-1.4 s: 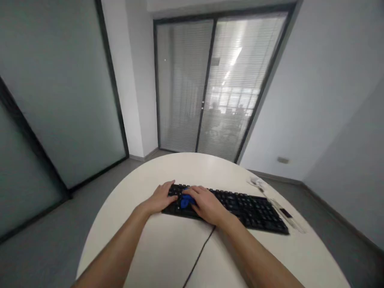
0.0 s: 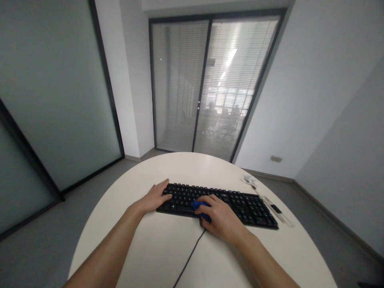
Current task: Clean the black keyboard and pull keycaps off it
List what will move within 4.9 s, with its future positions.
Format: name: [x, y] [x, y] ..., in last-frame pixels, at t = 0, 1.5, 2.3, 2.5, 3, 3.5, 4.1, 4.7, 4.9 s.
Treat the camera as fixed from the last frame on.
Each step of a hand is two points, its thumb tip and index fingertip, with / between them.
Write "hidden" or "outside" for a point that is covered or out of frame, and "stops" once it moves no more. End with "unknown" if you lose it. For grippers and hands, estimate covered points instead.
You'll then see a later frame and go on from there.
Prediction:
blue cleaning cloth: [202, 209] [221, 202] [178, 186] [186, 188] [206, 190] [191, 190] [198, 205] [219, 194] [212, 197]
left hand: [170, 195]/[169, 181] [170, 195]/[169, 181] [171, 192]/[169, 180] [171, 192]/[169, 180] [171, 191]/[168, 180] [177, 195]/[180, 183] stops
right hand: [204, 218]/[196, 215] [221, 204]/[213, 196] [175, 188]/[173, 182] [183, 189]/[178, 184] [205, 192]/[200, 185] [192, 192]/[189, 179] [196, 208]/[189, 200] [218, 197]/[217, 191] [210, 199]/[208, 194]

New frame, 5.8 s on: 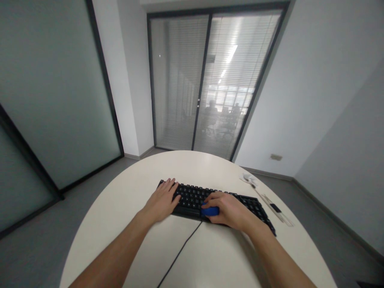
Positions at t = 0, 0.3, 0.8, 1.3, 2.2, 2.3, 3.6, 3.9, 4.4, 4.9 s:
blue cleaning cloth: [211, 210] [211, 194] [203, 191] [183, 189] [220, 197] [215, 200] [227, 211] [203, 209] [219, 214] [224, 191]
right hand: [210, 217]/[202, 210] [208, 196]/[207, 185] [203, 192]/[201, 185] [181, 190]/[181, 185] [221, 200]/[216, 193] [213, 203]/[208, 197] [229, 217]/[217, 206] [207, 216]/[198, 200] [223, 217]/[212, 213] [223, 192]/[219, 182]

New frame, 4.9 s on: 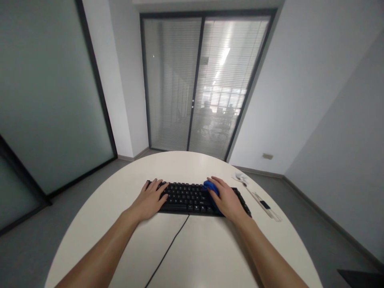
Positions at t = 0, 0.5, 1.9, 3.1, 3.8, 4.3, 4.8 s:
blue cleaning cloth: [212, 188] [195, 196] [225, 205] [213, 207] [207, 199] [202, 206] [211, 207]
right hand: [211, 189]/[208, 179] [201, 199]/[190, 189] [227, 202]/[214, 192] [216, 211]/[206, 204] [208, 204]/[200, 196] [203, 213]/[193, 209] [215, 214]/[204, 210]

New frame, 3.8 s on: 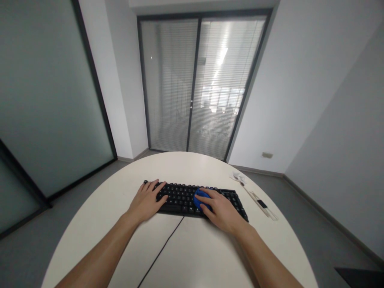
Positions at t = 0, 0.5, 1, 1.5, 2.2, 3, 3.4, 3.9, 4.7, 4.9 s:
blue cleaning cloth: [202, 199] [197, 207] [206, 208] [223, 194] [221, 195] [223, 191] [233, 214] [227, 191] [226, 191] [230, 197]
right hand: [203, 204]/[195, 196] [198, 214]/[188, 209] [209, 215]/[199, 211] [220, 193]/[216, 187] [218, 196]/[215, 191] [226, 196]/[220, 187] [237, 204]/[229, 200] [226, 191]/[224, 186] [226, 191]/[224, 187] [229, 200]/[229, 190]

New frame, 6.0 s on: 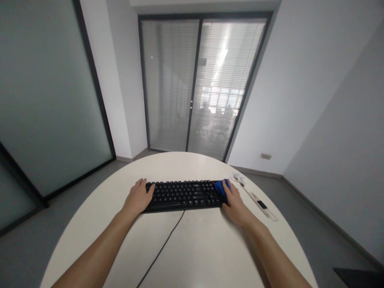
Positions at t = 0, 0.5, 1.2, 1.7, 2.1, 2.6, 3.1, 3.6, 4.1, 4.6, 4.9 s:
black keyboard: [187, 195] [188, 195] [193, 201] stops
blue cleaning cloth: [223, 188] [223, 197] [187, 195] [192, 204] [201, 198] [183, 170] [170, 177] [147, 189] [178, 199] [168, 200] [167, 200]
left hand: [152, 184]/[145, 180] [153, 187]/[147, 182] [163, 189]/[158, 180] [194, 214]/[192, 192] [193, 193]/[200, 184] [181, 176]/[184, 170] unknown
right hand: [227, 203]/[223, 181] [218, 208]/[214, 184] [197, 210]/[188, 187] [197, 225]/[195, 185] [200, 214]/[205, 181] [201, 205]/[199, 185] [200, 209]/[197, 190] [198, 217]/[194, 196] [196, 218]/[193, 197] [185, 208]/[188, 189] [191, 212]/[199, 188]

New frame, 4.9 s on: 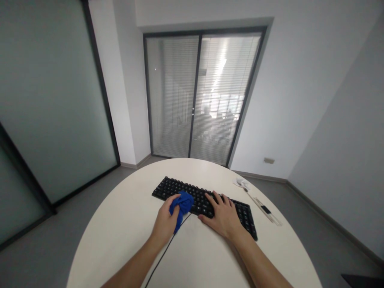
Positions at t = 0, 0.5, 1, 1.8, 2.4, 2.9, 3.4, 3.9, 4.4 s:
black keyboard: [202, 204] [205, 203] [205, 203] [205, 203] [205, 203] [208, 207] [207, 206] [213, 211] [228, 227]
blue cleaning cloth: [182, 205] [192, 213] [231, 185] [239, 179] [240, 179] [248, 184] stops
left hand: [178, 205]/[180, 196] [190, 209]/[189, 196] [195, 214]/[196, 201] [188, 204]/[191, 198] [184, 212]/[181, 215] [211, 250]/[216, 248] [206, 239]/[220, 239] [201, 224]/[201, 208] [222, 253]/[220, 224]
right hand: [201, 216]/[206, 194] [194, 233]/[193, 198] [229, 191]/[233, 177] [238, 178]/[242, 171] [234, 186]/[237, 177] [230, 235]/[232, 208] [220, 248]/[225, 209] [241, 246]/[240, 212] outside/[268, 251]

